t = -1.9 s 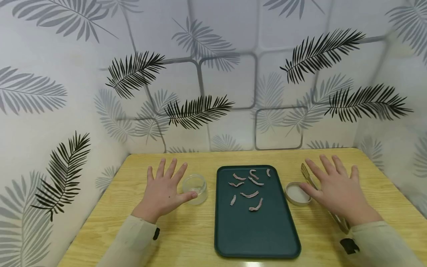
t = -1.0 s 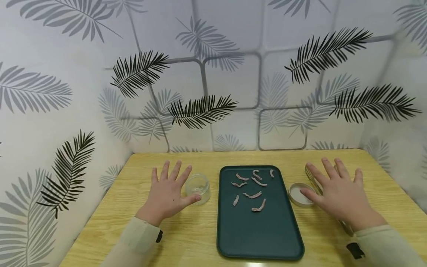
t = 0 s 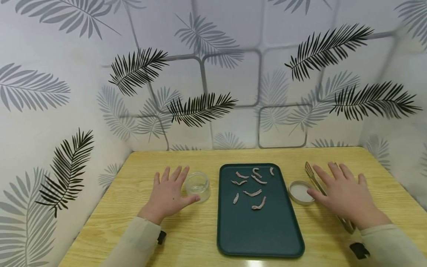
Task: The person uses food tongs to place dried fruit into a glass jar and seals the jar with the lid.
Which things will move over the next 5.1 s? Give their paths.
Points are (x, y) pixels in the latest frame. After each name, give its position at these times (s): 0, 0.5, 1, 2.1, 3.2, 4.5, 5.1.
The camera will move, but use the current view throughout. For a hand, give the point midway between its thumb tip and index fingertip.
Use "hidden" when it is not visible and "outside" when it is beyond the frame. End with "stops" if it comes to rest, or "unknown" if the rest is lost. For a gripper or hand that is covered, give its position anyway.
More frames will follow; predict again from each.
metal food tongs: (327, 194) (327, 194) (331, 193) (301, 169) (292, 177) (286, 173) (255, 177)
right hand: (303, 174) (314, 178) (323, 183) (304, 174) (294, 181) (290, 177) (265, 180)

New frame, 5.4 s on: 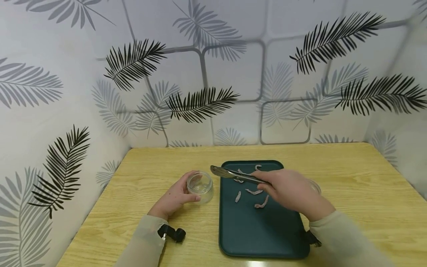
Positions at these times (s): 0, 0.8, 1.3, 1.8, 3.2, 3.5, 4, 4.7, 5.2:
metal food tongs: (243, 177) (227, 178) (234, 176) (258, 172) (281, 171) (281, 171) (276, 170) (251, 171) (236, 173)
hook-shaped dried fruit strip: (257, 168) (257, 168) (257, 168) (257, 168) (259, 166) (259, 164) (252, 162) (226, 164) (210, 167)
right hand: (252, 178) (238, 178) (243, 176) (264, 174) (283, 174) (284, 172) (280, 172) (260, 173) (246, 174)

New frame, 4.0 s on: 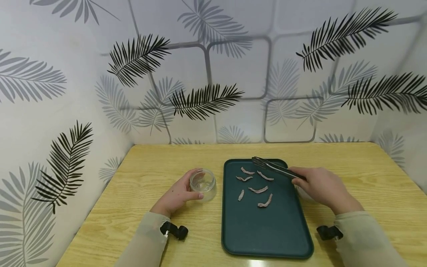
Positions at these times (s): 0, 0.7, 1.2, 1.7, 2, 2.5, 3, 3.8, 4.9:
metal food tongs: (280, 169) (255, 170) (240, 171) (233, 175) (233, 175) (239, 175) (251, 173) (274, 169) (286, 176)
hook-shaped dried fruit strip: (256, 161) (230, 162) (214, 166) (207, 171) hidden hidden hidden hidden hidden
right hand: (284, 172) (264, 172) (250, 173) (243, 176) (243, 176) (248, 177) (259, 175) (280, 172) (289, 178)

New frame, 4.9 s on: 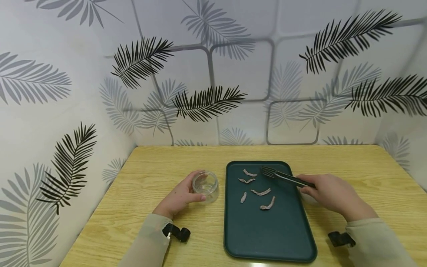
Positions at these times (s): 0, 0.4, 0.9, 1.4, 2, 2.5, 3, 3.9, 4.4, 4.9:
metal food tongs: (289, 178) (290, 175) (289, 173) (278, 170) (257, 174) (240, 176) (229, 178) (236, 177) (251, 174) (262, 173)
curved dried fruit strip: (268, 176) (269, 171) (267, 167) (256, 165) (234, 169) (217, 172) (206, 175) hidden hidden hidden
right hand: (292, 180) (294, 177) (294, 175) (286, 174) (266, 177) (250, 177) (239, 178) (245, 177) (259, 175) (269, 175)

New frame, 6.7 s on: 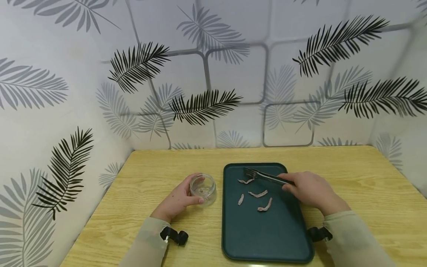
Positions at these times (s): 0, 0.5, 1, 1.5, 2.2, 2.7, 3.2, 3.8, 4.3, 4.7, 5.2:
metal food tongs: (270, 178) (269, 176) (257, 175) (240, 177) (229, 180) (242, 178) (256, 177) (268, 180) stops
bent dried fruit strip: (252, 175) (248, 171) (234, 170) (217, 173) hidden hidden hidden hidden hidden hidden hidden
right hand: (275, 179) (273, 176) (264, 177) (250, 179) (240, 179) (250, 179) (264, 179) (275, 180) stops

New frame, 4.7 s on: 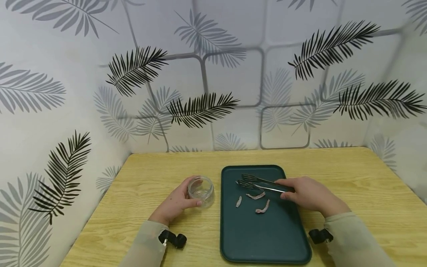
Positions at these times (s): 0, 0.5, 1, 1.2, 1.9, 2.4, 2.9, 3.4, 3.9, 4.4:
metal food tongs: (267, 185) (267, 184) (266, 182) (262, 181) (246, 180) (231, 180) (225, 181) (231, 181) (249, 183) (264, 197)
wavy dried fruit strip: (244, 182) (247, 181) (244, 179) (240, 178) (222, 177) (207, 178) (202, 180) hidden hidden hidden
right hand: (273, 185) (274, 184) (273, 181) (270, 181) (255, 181) (241, 180) (237, 180) (240, 180) (257, 183) (270, 194)

